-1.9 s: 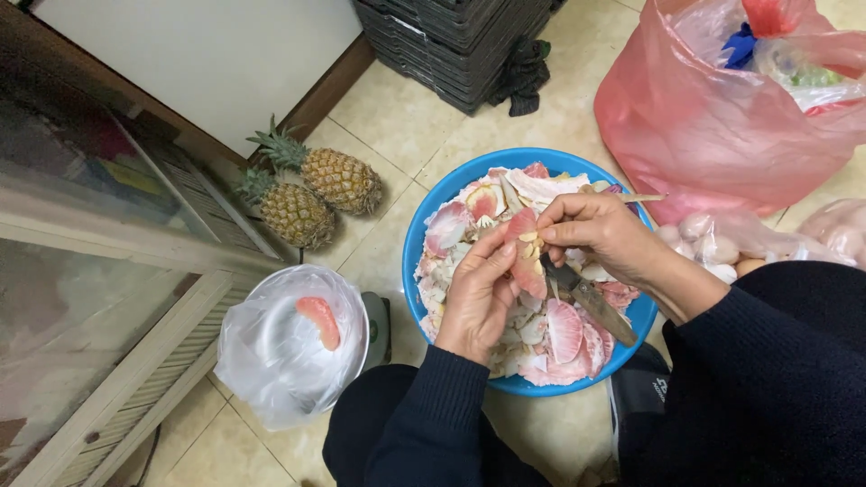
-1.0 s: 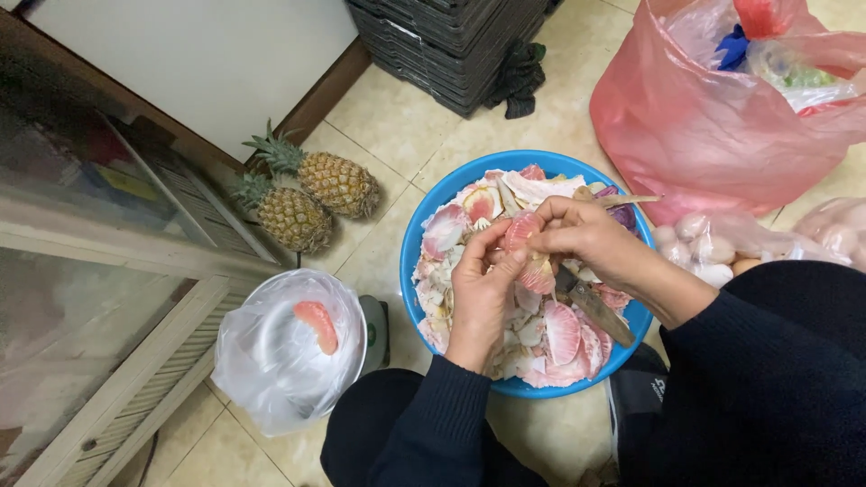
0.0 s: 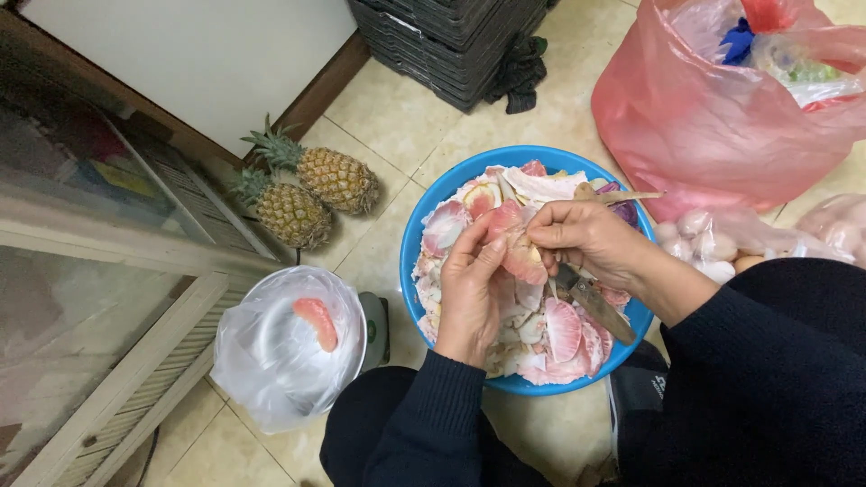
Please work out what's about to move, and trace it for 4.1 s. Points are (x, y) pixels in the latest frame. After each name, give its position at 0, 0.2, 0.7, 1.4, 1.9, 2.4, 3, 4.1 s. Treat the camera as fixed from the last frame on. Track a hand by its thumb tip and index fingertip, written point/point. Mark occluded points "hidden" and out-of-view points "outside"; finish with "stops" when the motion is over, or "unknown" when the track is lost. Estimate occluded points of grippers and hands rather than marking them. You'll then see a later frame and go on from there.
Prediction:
peeled pink pomelo segment: (516, 243) (516, 241) (505, 237) (485, 230) (469, 241) (464, 249) (453, 244) (466, 267)
dark knife with wooden handle: (582, 291) (582, 291) (582, 291) (582, 291) (576, 280) (599, 271) (554, 331) (533, 345)
left hand: (507, 239)/(494, 211) (507, 238)/(493, 210) (500, 231)/(483, 202) (474, 236)/(462, 206) (435, 223)/(456, 198) (427, 222)/(445, 198) (411, 232)/(434, 225) (423, 250)/(435, 242)
right hand: (534, 233)/(530, 234) (535, 230)/(530, 230) (530, 246)/(526, 246) (538, 243)/(533, 237) (571, 282)/(553, 236) (596, 288)/(580, 238) (543, 348)/(530, 278) (502, 351)/(487, 282)

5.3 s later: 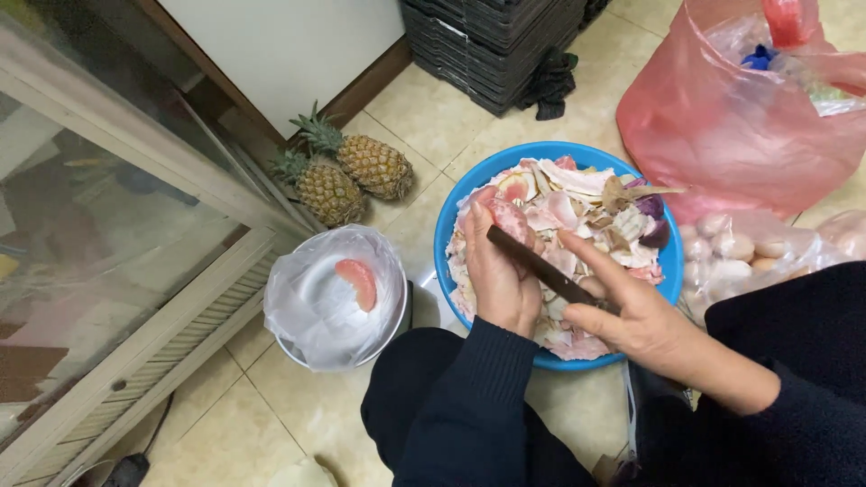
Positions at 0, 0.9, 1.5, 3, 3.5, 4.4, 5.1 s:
peeled pink pomelo segment: (509, 222) (518, 223) (532, 246) (534, 233) (550, 249) (554, 248) (561, 265)
dark knife with wooden handle: (583, 299) (578, 283) (609, 275) (586, 281) (618, 275) (617, 273) (609, 275)
left hand: (473, 207)/(494, 195) (492, 212)/(508, 200) (500, 210)/(523, 191) (504, 226)/(512, 207) (518, 216)/(529, 200) (528, 218)/(537, 198) (545, 222)/(559, 205)
right hand: (568, 317)/(558, 235) (547, 294)/(536, 235) (604, 298)/(588, 219) (562, 297)/(547, 235) (608, 257)/(577, 228) (617, 272)/(581, 223) (608, 295)/(577, 244)

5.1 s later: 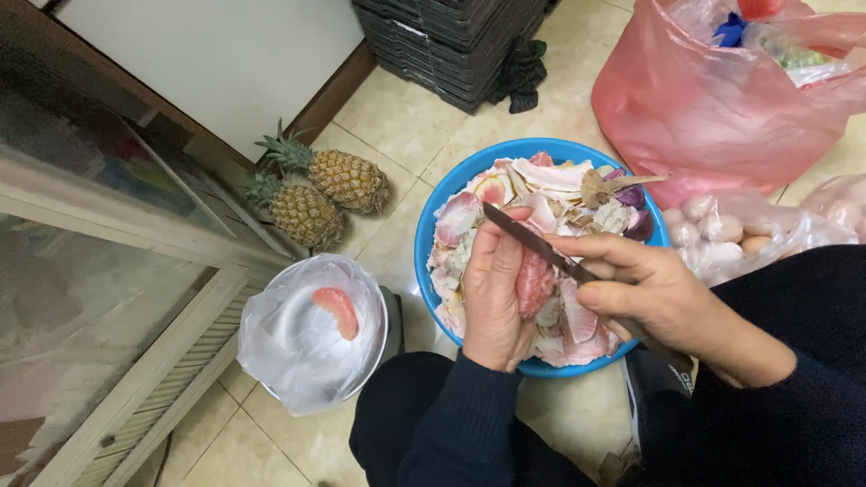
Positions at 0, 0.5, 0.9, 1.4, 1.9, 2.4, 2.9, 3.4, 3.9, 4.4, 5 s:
peeled pink pomelo segment: (533, 277) (516, 275) (514, 269) (531, 284) (538, 290) (550, 298) (517, 294) (506, 264) (470, 250) (305, 308) (322, 310)
dark knife with wooden handle: (587, 279) (598, 303) (602, 312) (604, 307) (627, 293) (650, 284) (746, 196) (629, 257) (579, 250) (577, 256) (575, 249)
left hand: (511, 234)/(526, 212) (500, 241)/(519, 214) (499, 240)/(513, 213) (516, 251)/(531, 229) (523, 264)/(542, 243) (544, 270)/(562, 258) (508, 264)/(522, 249) (484, 229)/(503, 215) (439, 230)/(452, 214) (314, 306)/(279, 290) (327, 309)/(296, 301)
right hand: (588, 300)/(552, 248) (601, 337)/(564, 241) (577, 337)/(554, 254) (573, 334)/(546, 259) (636, 285)/(581, 263) (662, 270)/(592, 257) (784, 162)/(708, 154) (622, 235)/(589, 198) (567, 261)/(552, 215) (561, 263)/(551, 221) (558, 255)/(542, 219)

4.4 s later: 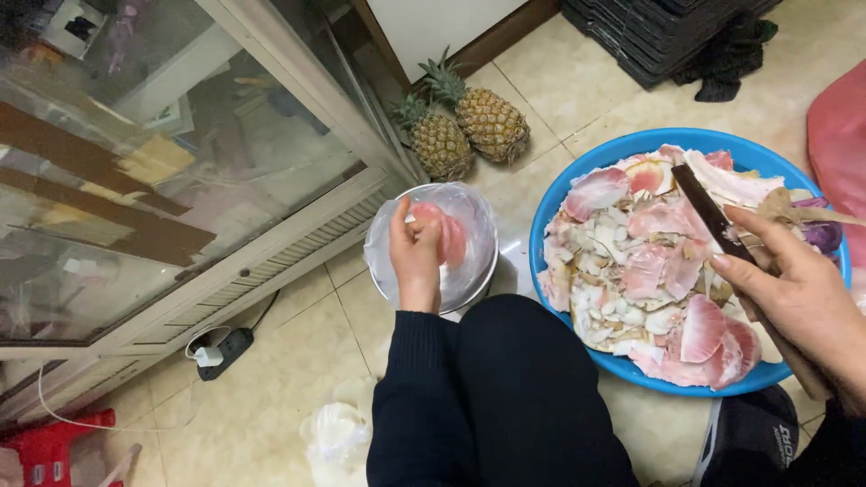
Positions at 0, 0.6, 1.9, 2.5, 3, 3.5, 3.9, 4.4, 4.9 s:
peeled pink pomelo segment: (426, 223) (441, 234) stops
dark knife with wooden handle: (744, 268) (748, 260) (857, 302) (805, 316) (744, 287) (746, 287) (742, 274) (756, 262) (786, 276)
pomelo segment with pale membrane: (701, 329) (701, 329) (729, 292) (705, 196) (658, 172) (659, 177) (675, 191) (699, 222) (691, 242)
left hand: (435, 225)/(406, 200) (433, 234)/(408, 216) (714, 319)/(704, 247) (675, 151)/(700, 171) (607, 134)/(644, 185) (618, 150)/(652, 197) (643, 168)/(660, 201) (664, 199)/(685, 213) (680, 203)/(691, 174)
right hand: (722, 268)/(726, 220) (725, 258)/(718, 214) (835, 281)/outside (771, 336)/(781, 227) (703, 299)/(717, 208) (702, 305)/(707, 217) (705, 292)/(710, 211) (715, 277)/(717, 195) (774, 252)/(731, 213)

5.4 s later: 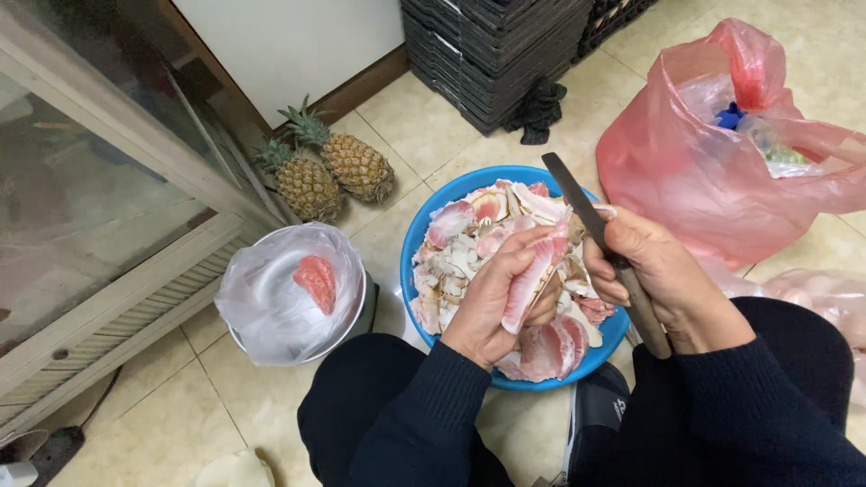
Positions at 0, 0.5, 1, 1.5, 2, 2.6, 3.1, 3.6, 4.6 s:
dark knife with wooden handle: (612, 253) (580, 288) (577, 301) stops
pomelo segment with pale membrane: (533, 277) (538, 269) (530, 248) (533, 253) (533, 255) (528, 251) (484, 236) (490, 246) (529, 258)
left hand: (532, 255)/(551, 229) (524, 237)/(540, 237) (507, 221)/(516, 213) (509, 226)/(520, 214) (513, 224)/(523, 221) (521, 229)/(533, 226) (452, 213)/(478, 200) (481, 220)/(487, 210) (518, 237)/(505, 229)
right hand: (614, 220)/(575, 221) (551, 257)/(554, 252) (548, 258)/(547, 245) (556, 256)/(547, 248) (555, 242)/(547, 247) (544, 244)/(549, 250) (534, 244)/(521, 257) (528, 259)/(534, 258) (553, 238)/(556, 196)

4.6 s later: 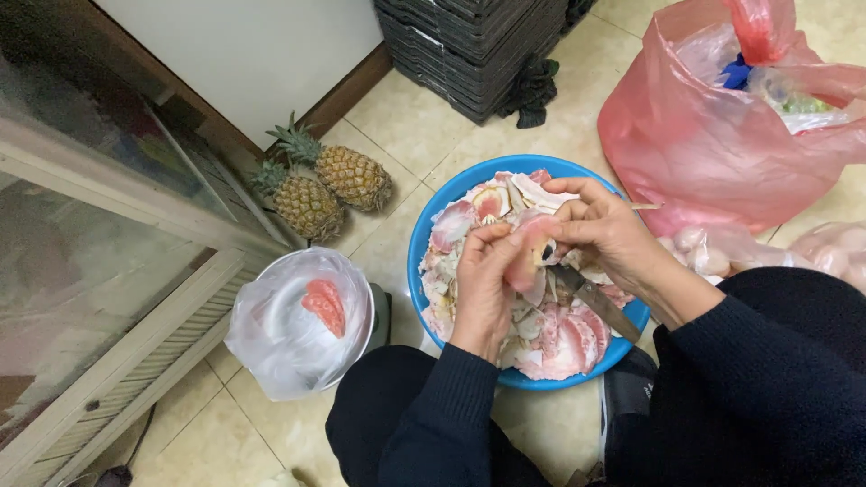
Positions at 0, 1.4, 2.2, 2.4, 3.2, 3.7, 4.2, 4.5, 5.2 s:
pomelo segment with pale membrane: (529, 254) (538, 261) (521, 253) (513, 248) (523, 265) (501, 252) (521, 259) (524, 255) (516, 254)
left hand: (514, 235)/(501, 226) (525, 241)/(520, 235) (502, 230)/(507, 214) (488, 227)/(494, 215) (506, 234)/(517, 217) (479, 231)/(494, 218) (512, 235)/(502, 215) (520, 236)/(507, 216) (508, 237)/(496, 220)
right hand: (551, 231)/(551, 185) (550, 225)/(544, 219) (550, 228)/(547, 214) (535, 240)/(533, 238) (570, 202)/(582, 201) (521, 254)/(527, 239) (534, 246)/(530, 238) (530, 242)/(527, 233) (526, 245)/(524, 241)

